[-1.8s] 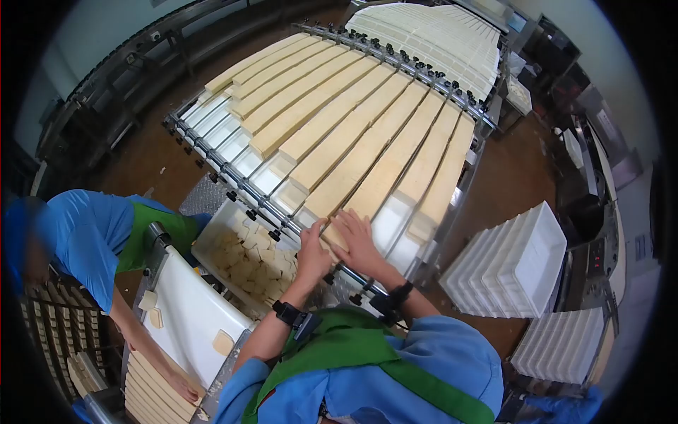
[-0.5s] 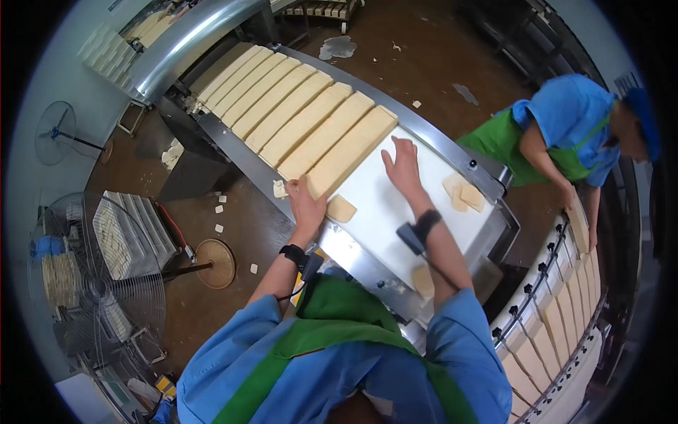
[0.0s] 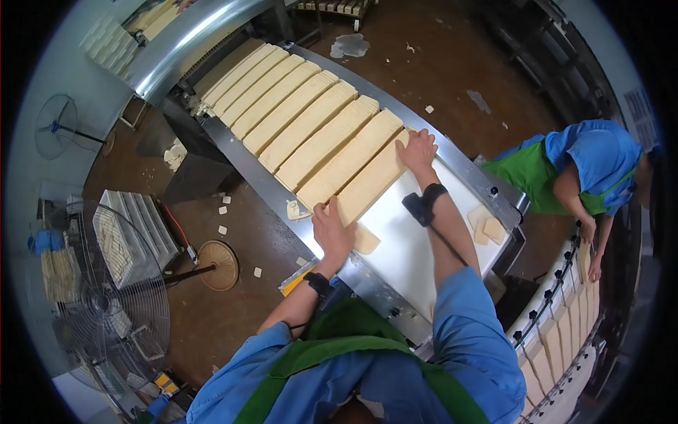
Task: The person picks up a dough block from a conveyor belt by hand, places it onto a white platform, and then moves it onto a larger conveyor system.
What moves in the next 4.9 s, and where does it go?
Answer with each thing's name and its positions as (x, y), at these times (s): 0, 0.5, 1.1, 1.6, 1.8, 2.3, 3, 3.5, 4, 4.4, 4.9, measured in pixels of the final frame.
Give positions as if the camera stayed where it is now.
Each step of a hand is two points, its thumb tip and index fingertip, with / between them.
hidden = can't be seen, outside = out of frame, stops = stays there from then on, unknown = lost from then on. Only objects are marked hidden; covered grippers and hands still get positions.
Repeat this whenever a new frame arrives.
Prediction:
long dough block: (373, 178) (429, 227) (489, 382) (461, 419) (467, 423) outside outside outside outside outside outside
small dough slice: hidden hidden hidden hidden hidden (453, 423) (453, 327) hidden hidden hidden hidden
left hand: (352, 226)/(333, 198) (378, 244)/(381, 208) (459, 361)/(487, 353) (457, 423)/(476, 408) (460, 422)/(477, 411) (459, 418)/(478, 420) (454, 323)/(466, 317) (450, 334)/(463, 329) (441, 343)/(446, 343) (441, 344)/(448, 342) (435, 344)/(447, 346)
right hand: (397, 144)/(412, 134) (458, 218)/(477, 220) (504, 399)/(506, 401) (480, 418)/(480, 423) (476, 422)/outside (456, 423)/(472, 423) (452, 421)/(462, 420) (455, 419)/(462, 419) (454, 419)/(461, 416) (454, 418)/(461, 414) (454, 409)/(474, 404)

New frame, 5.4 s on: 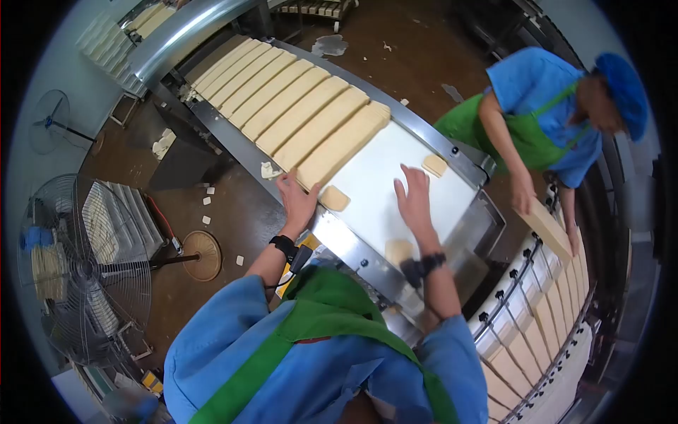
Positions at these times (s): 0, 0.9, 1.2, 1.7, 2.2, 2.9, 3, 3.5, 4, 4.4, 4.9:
long dough block: (342, 145) (367, 164) (389, 189) (432, 246) (419, 389) (413, 386) (418, 388) (427, 398) (440, 404) hidden hidden
small dough slice: hidden hidden hidden hidden hidden hidden hidden hidden (458, 374) (429, 286) hidden
left hand: (316, 186)/(294, 169) (331, 190)/(319, 159) (349, 198)/(349, 162) (403, 242)/(421, 218) (413, 406)/(444, 397) (421, 406)/(435, 391) (422, 404)/(438, 391) (429, 404)/(454, 395) (453, 368)/(476, 361) (428, 295)/(440, 279) (322, 185)/(300, 164)
right hand: (397, 183)/(402, 167) (392, 135)/(405, 125) (425, 173)/(443, 173) (478, 275)/(491, 285) (460, 422)/(460, 421) (457, 416)/(462, 414) (461, 419)/(467, 417) (439, 411)/(455, 414) (422, 399)/(444, 400) (447, 327)/(473, 316) (373, 140)/(383, 122)

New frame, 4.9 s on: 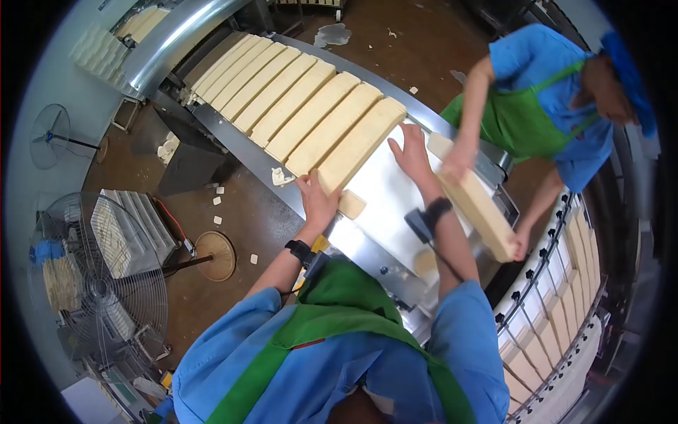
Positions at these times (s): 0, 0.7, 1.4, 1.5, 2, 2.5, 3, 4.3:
long dough block: (360, 145) (357, 138) (432, 196) (449, 214) (550, 312) (553, 321) (563, 331) (552, 331)
left hand: (338, 191)/(314, 170) (342, 189)/(324, 162) (373, 210)/(376, 176) (383, 217)/(389, 185) (510, 286)/(537, 277) (536, 309)/(553, 292) (546, 302)/(557, 290) (416, 265)/(422, 244)
right hand: (390, 141)/(400, 122) (379, 117)/(392, 104) (450, 193)/(465, 194) (464, 211)/(479, 211) (553, 314)/(555, 318) (548, 311)/(545, 322) (542, 306)/(552, 309) (534, 293)/(544, 290)

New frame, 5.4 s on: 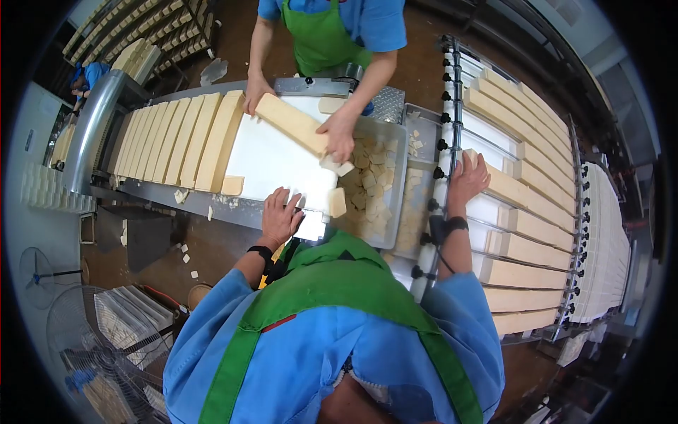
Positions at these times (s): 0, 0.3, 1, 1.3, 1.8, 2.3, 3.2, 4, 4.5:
long dough block: (219, 141) (219, 141) (219, 141) (219, 140) (225, 138) (233, 138) (420, 161) (495, 205) (514, 208)
left hand: (303, 213)/(298, 194) (300, 211)/(295, 195) (262, 195)/(255, 183) (226, 184)/(201, 185) (229, 181)/(205, 174) (232, 178)/(211, 167) (362, 168)/(373, 137) (469, 208)/(477, 179) (464, 189)/(484, 176)
right hand: (459, 162)/(465, 152) (460, 162)/(462, 152) (460, 161)/(461, 155) (404, 127)/(403, 109) (243, 105)/(246, 90) (251, 105)/(260, 92) (469, 169)/(481, 173) (510, 203)/(526, 208) (464, 195)/(485, 185)

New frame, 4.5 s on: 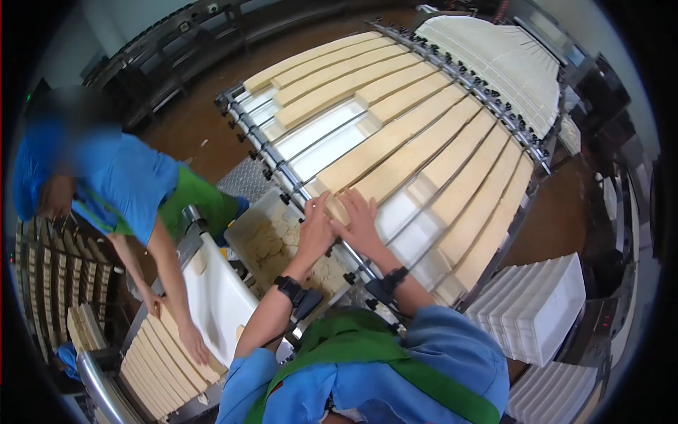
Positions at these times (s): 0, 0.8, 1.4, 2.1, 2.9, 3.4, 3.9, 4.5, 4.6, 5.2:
long dough block: hidden (181, 346) (181, 346) (182, 346) (205, 325) (250, 296) (384, 228) (390, 221) (390, 220) (384, 225)
small dough slice: (332, 210) (293, 295) hidden hidden hidden hidden hidden hidden hidden hidden
left hand: (326, 221)/(327, 192) (284, 304)/(279, 289) (247, 339)/(237, 330) (212, 368)/(197, 376) (221, 353)/(195, 348) (242, 332)/(219, 316) (365, 270)/(345, 237) (370, 249)/(350, 221) (368, 243)/(347, 219) (366, 267)/(344, 233)
right hand: (333, 222)/(339, 194) (330, 226)/(323, 216) (337, 220)/(325, 206) (167, 316)/(157, 306) (201, 284)/(203, 266) (275, 256)/(288, 240) (404, 183)/(420, 182) (406, 189)/(424, 175) (402, 196)/(420, 181) (403, 183)/(421, 180)

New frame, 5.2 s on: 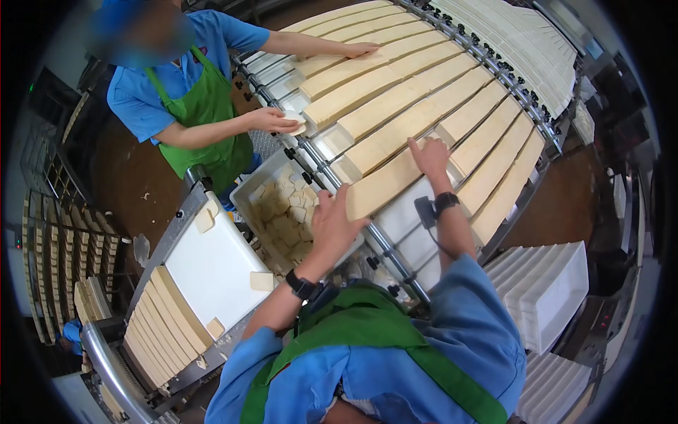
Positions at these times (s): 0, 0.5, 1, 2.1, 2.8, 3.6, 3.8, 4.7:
long dough block: (388, 181) (385, 182) (399, 173) hidden hidden hidden hidden (417, 164)
long dough block: hidden hidden hidden (165, 327) (173, 318) (193, 292) (208, 285) (413, 211)
left hand: (366, 222)/(344, 185) (363, 223)/(347, 189) (378, 200)/(361, 173) (218, 317)/(203, 316) (201, 334)/(188, 344) (216, 319)/(192, 314) (223, 317)/(199, 308) (389, 247)/(376, 216)
right hand: (409, 141)/(429, 141) (406, 142)/(426, 144) (413, 144)/(438, 134) (228, 263)/(211, 250) (161, 286)/(154, 274) (192, 255)/(196, 235) (213, 250)/(221, 232) (431, 165)/(449, 165)

